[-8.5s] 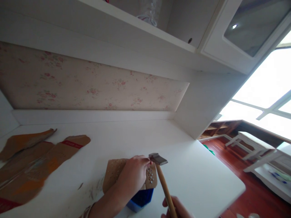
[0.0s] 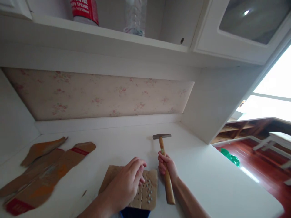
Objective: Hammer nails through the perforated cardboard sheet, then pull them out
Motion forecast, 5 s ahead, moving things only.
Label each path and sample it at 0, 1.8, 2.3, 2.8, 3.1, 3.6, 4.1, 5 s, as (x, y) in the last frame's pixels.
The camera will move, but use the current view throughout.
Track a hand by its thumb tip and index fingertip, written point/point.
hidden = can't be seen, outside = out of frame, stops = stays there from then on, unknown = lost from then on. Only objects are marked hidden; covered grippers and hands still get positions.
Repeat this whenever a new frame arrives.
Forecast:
wooden-handled hammer: (165, 165) hidden hidden (176, 177) (168, 175) (166, 177) (166, 178) (163, 173)
left hand: (143, 166)/(149, 169) (112, 183)/(110, 198) (112, 184)/(108, 199) (112, 183)/(115, 190) (113, 185)/(119, 189) (113, 186)/(117, 196) (114, 189)/(107, 209) (106, 183)/(106, 202)

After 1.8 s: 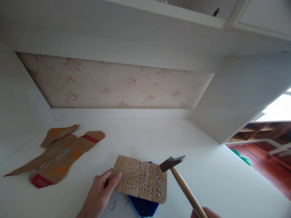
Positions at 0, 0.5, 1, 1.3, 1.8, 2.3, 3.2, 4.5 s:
wooden-handled hammer: hidden hidden (189, 175) (177, 171) (174, 171) (174, 172) (172, 168) (172, 168)
perforated cardboard sheet: (140, 179) (139, 179) (139, 179) (139, 179) (139, 179) (139, 180) (140, 179) (117, 149)
left hand: (123, 173)/(120, 186) (123, 174)/(119, 187) (123, 173)/(125, 179) (123, 175)/(129, 178) (124, 176)/(127, 185) (125, 179)/(117, 195) (117, 172)/(116, 188) (102, 157)/(97, 169)

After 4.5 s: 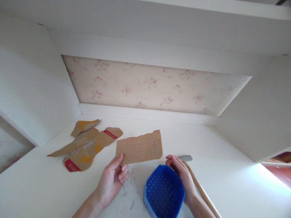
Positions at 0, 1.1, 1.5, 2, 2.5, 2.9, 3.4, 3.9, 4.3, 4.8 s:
perforated cardboard sheet: (139, 148) (144, 145) (140, 142) (139, 142) (141, 142) (142, 143) (143, 144) (144, 145) (145, 144) (141, 142)
left hand: (125, 154)/(120, 165) (136, 152)/(134, 162) (155, 151)/(154, 155) (153, 151)/(151, 154) (149, 149)/(150, 151) (151, 151)/(152, 153) (153, 153)/(154, 156) (154, 154)/(155, 157) (155, 155)/(155, 158) (153, 151)/(155, 154)
right hand: (172, 156)/(168, 159) (162, 151)/(160, 154) (158, 152)/(155, 153) (153, 152)/(151, 153) (153, 154)/(150, 150) (154, 154)/(151, 153) (155, 157)/(153, 163) (157, 159)/(154, 166) (158, 159)/(155, 166) (159, 156)/(159, 155)

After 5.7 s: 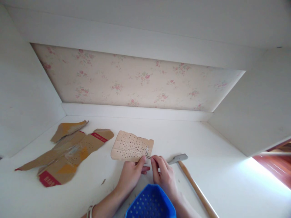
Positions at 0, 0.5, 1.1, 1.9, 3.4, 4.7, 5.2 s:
perforated cardboard sheet: (132, 147) (124, 146) (131, 147) (136, 148) (132, 147) (135, 156) (125, 148)
small metal nail: (149, 157) (150, 155) (155, 159) hidden hidden hidden hidden
left hand: (147, 156)/(148, 159) (141, 151)/(141, 153) (145, 155)/(147, 158) (148, 158)/(151, 165) (147, 156)/(149, 163) (148, 160)/(150, 172) (141, 152)/(144, 163)
right hand: (154, 162)/(150, 161) (154, 155)/(150, 156) (152, 158)/(150, 152) (155, 164)/(151, 167) (158, 159)/(154, 158) (153, 160)/(151, 158) (158, 159)/(157, 157)

